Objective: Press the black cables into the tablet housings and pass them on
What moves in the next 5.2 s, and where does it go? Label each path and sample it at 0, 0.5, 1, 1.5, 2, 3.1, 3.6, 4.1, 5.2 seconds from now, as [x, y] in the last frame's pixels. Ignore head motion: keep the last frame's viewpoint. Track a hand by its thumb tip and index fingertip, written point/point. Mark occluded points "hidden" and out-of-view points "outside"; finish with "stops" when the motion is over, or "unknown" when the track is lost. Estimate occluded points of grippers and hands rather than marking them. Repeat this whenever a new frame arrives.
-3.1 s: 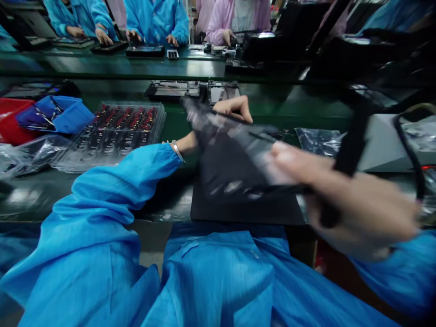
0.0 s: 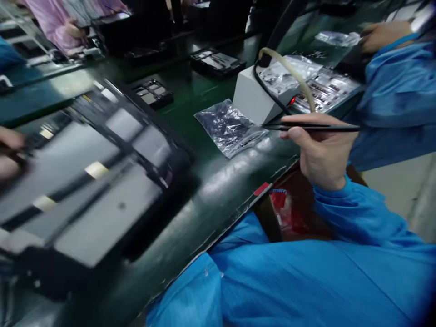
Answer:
black tablet housing: [99, 185] [153, 233] [160, 239] stops
black tweezers: [312, 127] [275, 132] [265, 133] [272, 134] [269, 136] outside [363, 182] [149, 161] [143, 178]
right hand: [288, 123]/[281, 119] [264, 134]/[263, 132] [257, 135]/[255, 133] [258, 137]/[257, 134] [255, 139]/[255, 138] outside unknown

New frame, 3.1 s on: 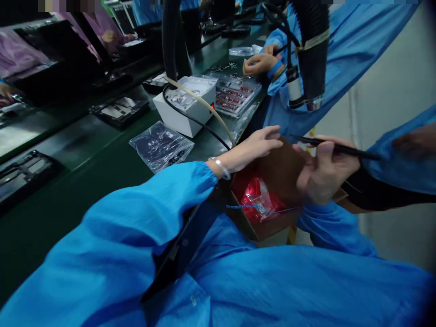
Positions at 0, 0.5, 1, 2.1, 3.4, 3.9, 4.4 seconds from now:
black tweezers: [334, 147] [219, 176] outside [49, 236] hidden [77, 206] [42, 253]
left hand: [276, 142]/[280, 128] [205, 171]/[217, 141] [58, 267]/[79, 252] [65, 273]/[87, 259] unknown

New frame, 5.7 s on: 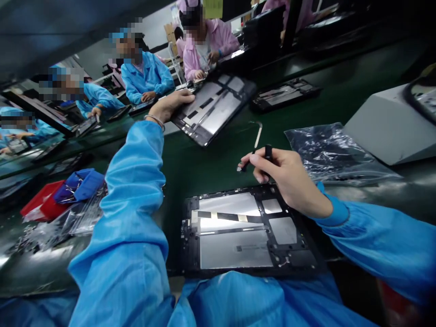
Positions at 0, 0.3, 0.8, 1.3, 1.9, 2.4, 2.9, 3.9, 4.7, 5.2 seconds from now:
black tablet housing: [215, 107] [220, 153] [224, 155] stops
black tweezers: [268, 154] [270, 158] [256, 166] [267, 165] [264, 172] [264, 173] [264, 174] [278, 166] hidden hidden
black flex cable: [256, 141] [252, 146] [238, 164] [247, 163] [245, 168] [245, 179] [244, 190] [249, 172] hidden hidden
left hand: [196, 105]/[197, 105] [212, 138]/[213, 137] [243, 156]/[232, 159] [245, 160]/[239, 158] [239, 166]/[232, 172] [153, 173]/[156, 174] [198, 175]/[205, 170] [250, 174]/[242, 165] [210, 177]/[215, 177] [151, 282]/[157, 277]
right hand: [248, 154]/[247, 164] [244, 159]/[246, 168] [239, 169]/[243, 180] [238, 169]/[239, 171] [243, 171]/[240, 175] unknown

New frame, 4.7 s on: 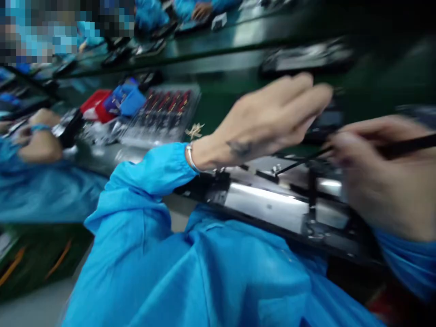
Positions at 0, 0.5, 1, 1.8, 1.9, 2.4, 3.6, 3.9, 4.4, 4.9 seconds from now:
black tweezers: hidden hidden [387, 138] [382, 138] [386, 140] [361, 151] [334, 161] [334, 162] [340, 159] [338, 160]
black flex cable: hidden hidden [293, 160] [326, 90] [330, 88] [297, 138] [290, 164] stops
left hand: [303, 110]/[291, 121] [177, 198]/[181, 196] [218, 177]/[218, 172] [365, 106]/[333, 128] [365, 110]/[338, 131] [273, 138]/[279, 132] [259, 160]/[263, 162] [259, 161]/[263, 163] [261, 166]/[267, 163] [259, 166]/[274, 159]

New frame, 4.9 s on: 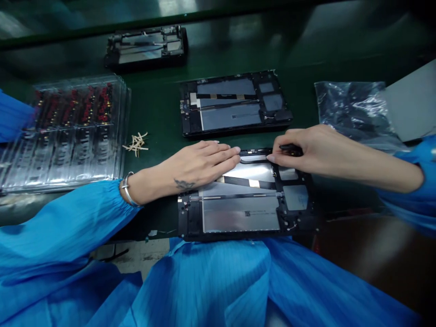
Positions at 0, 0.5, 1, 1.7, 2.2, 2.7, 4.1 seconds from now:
black tablet housing: [245, 195] [245, 195] [245, 195] [245, 190] [257, 160] hidden [246, 171]
black tweezers: [291, 149] [288, 150] [284, 150] [271, 272] [291, 206] hidden hidden
left hand: [226, 173]/[238, 160] [227, 168]/[242, 158] [229, 169]/[245, 160] [245, 147]/[243, 152] [260, 117]/[265, 100] unknown
right hand: [264, 159]/[276, 163] [268, 158]/[278, 163] [265, 156]/[278, 162] [255, 303]/[224, 226] [273, 216]/[248, 220] unknown

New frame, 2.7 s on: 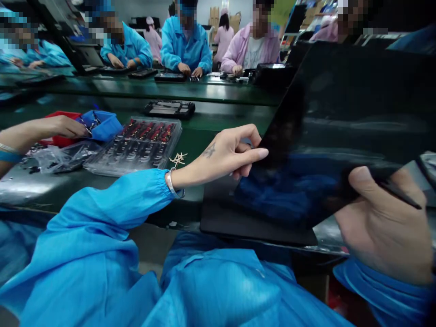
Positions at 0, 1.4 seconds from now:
black tablet housing: [341, 136] [256, 183]
black tweezers: [399, 193] [324, 196]
left hand: [284, 152]/[253, 153] [260, 151]/[254, 144]
right hand: [348, 162]/[362, 159] [274, 218]/[260, 203]

